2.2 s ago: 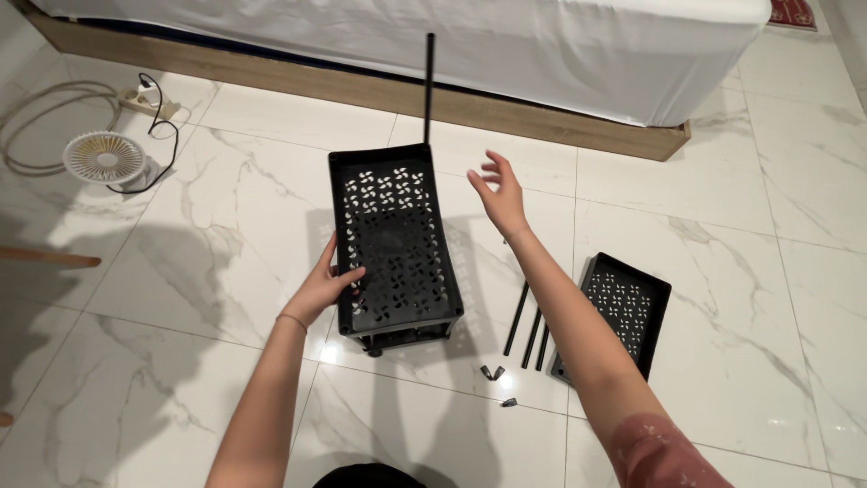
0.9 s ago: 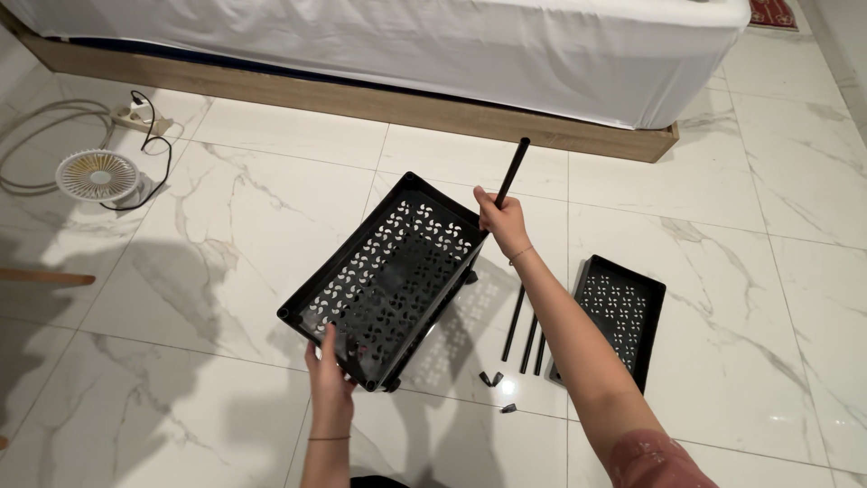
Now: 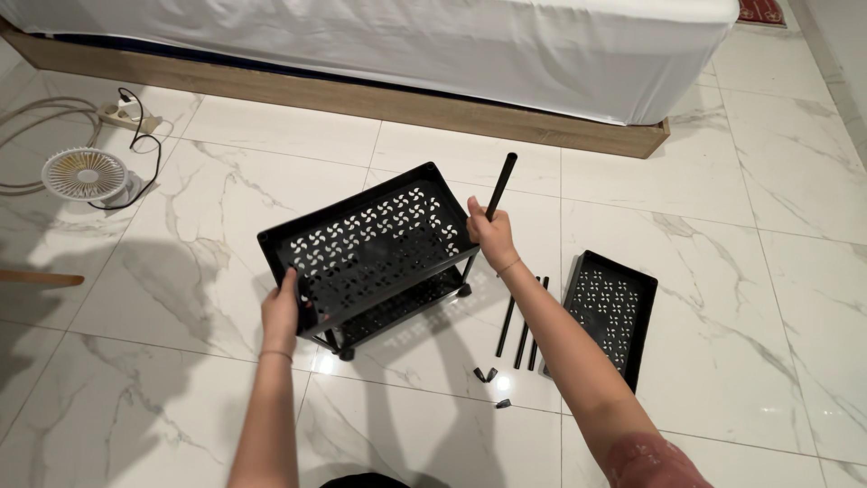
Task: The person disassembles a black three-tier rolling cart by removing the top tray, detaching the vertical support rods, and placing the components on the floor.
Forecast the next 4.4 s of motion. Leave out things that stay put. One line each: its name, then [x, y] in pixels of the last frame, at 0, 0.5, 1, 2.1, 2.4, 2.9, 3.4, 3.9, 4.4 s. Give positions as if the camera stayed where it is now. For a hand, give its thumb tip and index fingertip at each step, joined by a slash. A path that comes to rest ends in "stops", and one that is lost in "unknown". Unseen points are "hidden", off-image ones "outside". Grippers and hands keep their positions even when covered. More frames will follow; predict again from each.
black wheeled cart with perforated trays: [373, 255] [370, 254] [368, 251] [363, 253] [364, 254] [357, 248] [355, 246] [355, 247] [351, 253]
black support rod: [496, 197] [491, 209] [490, 218] [488, 224] [499, 201] [565, 175] [527, 255] [497, 296] [513, 302]
left hand: [291, 271]/[302, 285] [292, 257]/[289, 277] [293, 256]/[287, 275] [290, 257]/[280, 277] [289, 258]/[280, 279] [275, 256]/[275, 284] [275, 256]/[274, 285] [278, 259]/[273, 285] [273, 265]/[265, 290]
right hand: [472, 199]/[487, 231] [462, 223]/[486, 249] [468, 226]/[472, 254] [464, 237]/[467, 259] [463, 221]/[468, 243] [554, 216]/[531, 204] [521, 278]/[505, 261] [490, 317]/[493, 309] [500, 325]/[507, 321]

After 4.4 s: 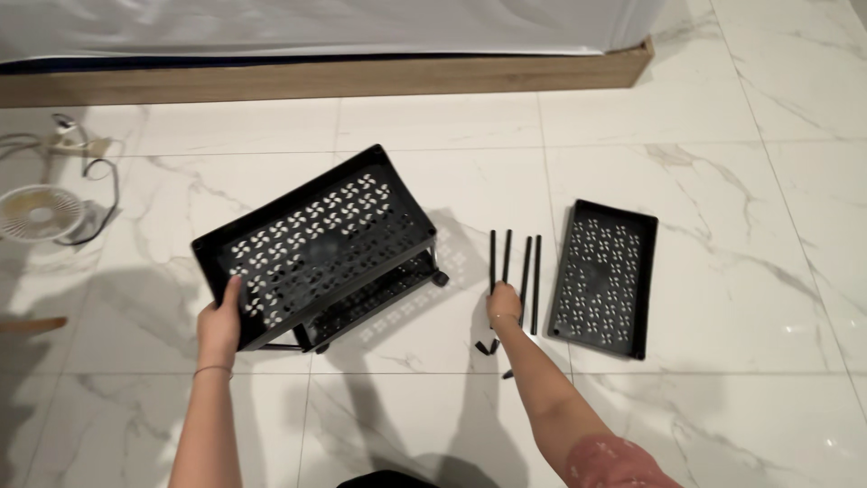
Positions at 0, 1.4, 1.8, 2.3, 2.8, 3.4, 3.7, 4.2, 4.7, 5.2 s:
black wheeled cart with perforated trays: [318, 251] [343, 248] [343, 248] [343, 248] [369, 235] [403, 210] [406, 206] [409, 201] [402, 208] [433, 192]
black support rod: [492, 275] [477, 302] stops
left hand: [236, 279]/[236, 304] [225, 446]/[254, 435] [252, 439]/[246, 442] [300, 342]/[282, 328] [326, 332]/[327, 331] [377, 308]/[373, 307] [391, 313]/[389, 299] [389, 300]/[381, 281] [360, 271]/[368, 265] [390, 233]/[390, 231]
right hand: [490, 295]/[497, 290] [573, 355]/[564, 358] [566, 331]/[546, 331] [468, 230]/[466, 214] [475, 208]/[470, 196] [439, 234]/[453, 207] [356, 328]/[363, 290] [360, 293]/[385, 289] [321, 258]/[353, 252] [357, 205]/[382, 212]

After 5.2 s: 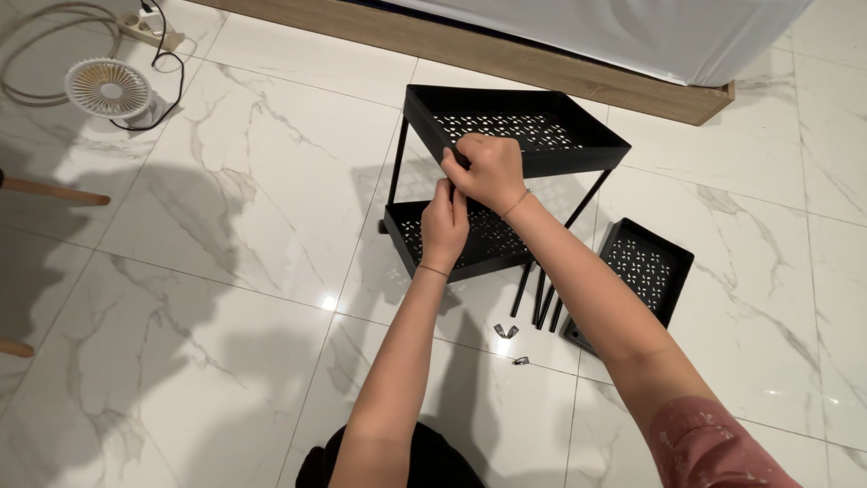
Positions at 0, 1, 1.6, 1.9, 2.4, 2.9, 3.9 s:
left hand: [462, 187]/[460, 187] [474, 204]/[478, 197] [506, 243]/[511, 241] [496, 261]/[497, 255] [427, 219]/[425, 209] [455, 244]/[452, 238] [487, 260]/[483, 255]
right hand: [447, 150]/[466, 164] [470, 163]/[493, 179] [503, 229]/[505, 222] [553, 230]/[548, 216] [509, 259]/[508, 256] [548, 222]/[543, 221] [509, 240]/[494, 251]

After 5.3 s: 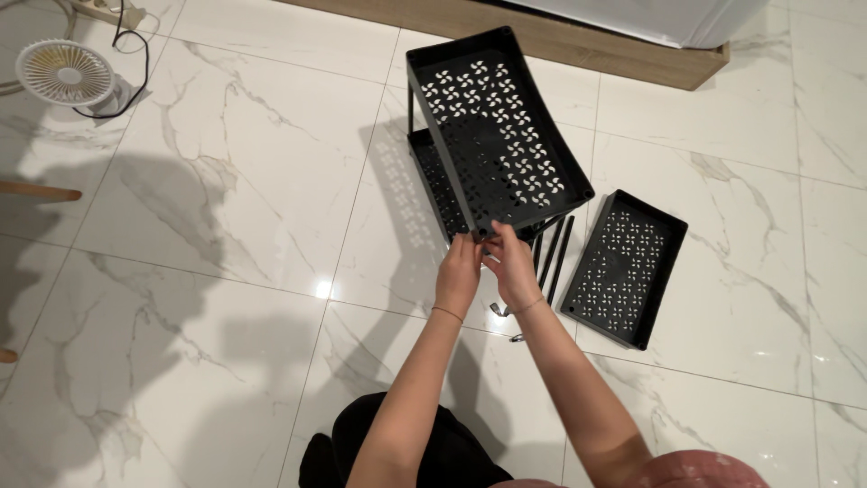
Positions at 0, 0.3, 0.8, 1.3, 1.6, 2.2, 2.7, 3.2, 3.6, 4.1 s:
black wheeled cart with perforated trays: [493, 141] [483, 136] [481, 131] [483, 130] [485, 131] [480, 129] [481, 129] [476, 133] [459, 129] [438, 131]
left hand: [480, 245]/[474, 235] [474, 243]/[467, 234] [475, 238]/[474, 225] [486, 243]/[482, 235] [491, 242]/[485, 232] [482, 240]/[482, 230] [479, 239]/[473, 211] [491, 239]/[497, 239] [474, 233]/[464, 233] [436, 236]/[385, 229]
right hand: [498, 220]/[486, 230] [476, 241]/[499, 231] [459, 223]/[481, 229] [469, 224]/[490, 231] [472, 225]/[495, 231] [470, 222]/[493, 228] [463, 212]/[483, 224] [469, 214]/[492, 226] [509, 204]/[518, 187] [500, 214]/[510, 206]

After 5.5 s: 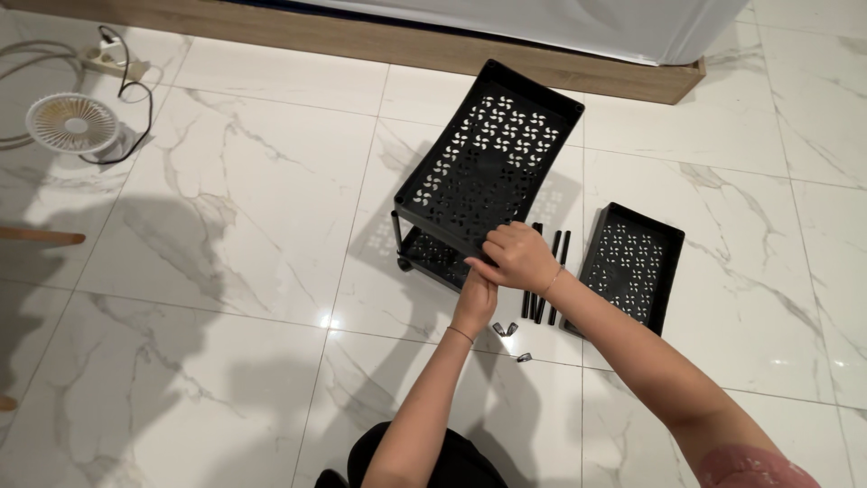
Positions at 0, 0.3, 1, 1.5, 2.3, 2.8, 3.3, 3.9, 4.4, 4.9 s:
black wheeled cart with perforated trays: [485, 169] [484, 166] [492, 168] [491, 167] [490, 168] [490, 167] [486, 171] [463, 176] [481, 180] [463, 186]
left hand: [494, 271]/[498, 263] [491, 270]/[496, 262] [495, 269]/[497, 265] [504, 269]/[503, 270] [506, 269]/[497, 279] [495, 277]/[489, 263] [405, 230]/[400, 214] [470, 284]/[463, 276] [519, 283]/[514, 273] [366, 227]/[331, 205]
right hand: [470, 258]/[500, 259] [465, 257]/[491, 261] [467, 254]/[493, 260] [474, 255]/[502, 259] [473, 252]/[502, 259] [472, 255]/[492, 254] [478, 262]/[488, 255] [554, 233]/[541, 223] [448, 223]/[448, 190] [441, 225]/[427, 206]

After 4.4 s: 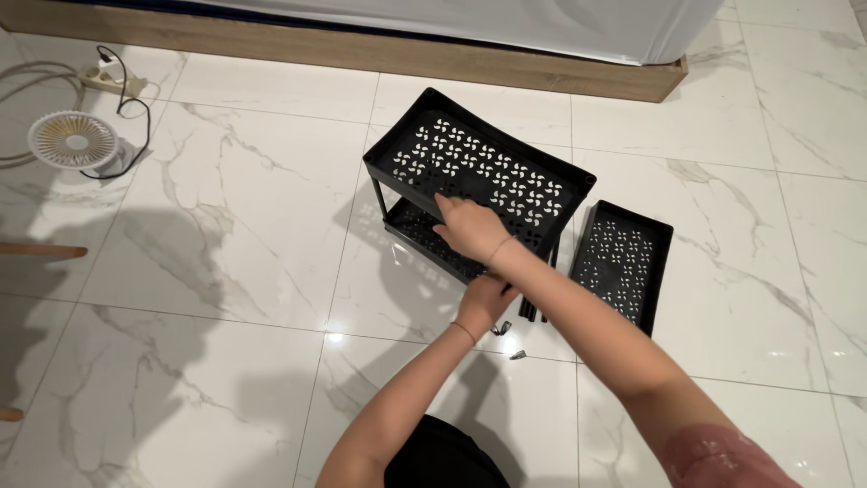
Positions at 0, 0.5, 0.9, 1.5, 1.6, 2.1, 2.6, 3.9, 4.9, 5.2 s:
black wheeled cart with perforated trays: [474, 183] [457, 188] [450, 190] [471, 171] [474, 173] [475, 171] [473, 163] [475, 155] [466, 158] [467, 157]
left hand: [515, 283]/[510, 273] [363, 232]/[328, 211] [364, 227]/[340, 208] [409, 248]/[406, 243] [412, 252]/[409, 247] [409, 258]/[410, 248] [418, 245]/[409, 224] [430, 242]/[424, 229] [429, 240]/[426, 231] [428, 242]/[429, 238]
right hand: [443, 225]/[442, 194] [436, 228]/[422, 209] [449, 229]/[429, 217] [502, 211]/[483, 203] [502, 217]/[482, 204] [391, 255]/[412, 243] [401, 231]/[411, 233] [398, 226]/[408, 230] [391, 228]/[405, 231] [391, 229]/[404, 231]

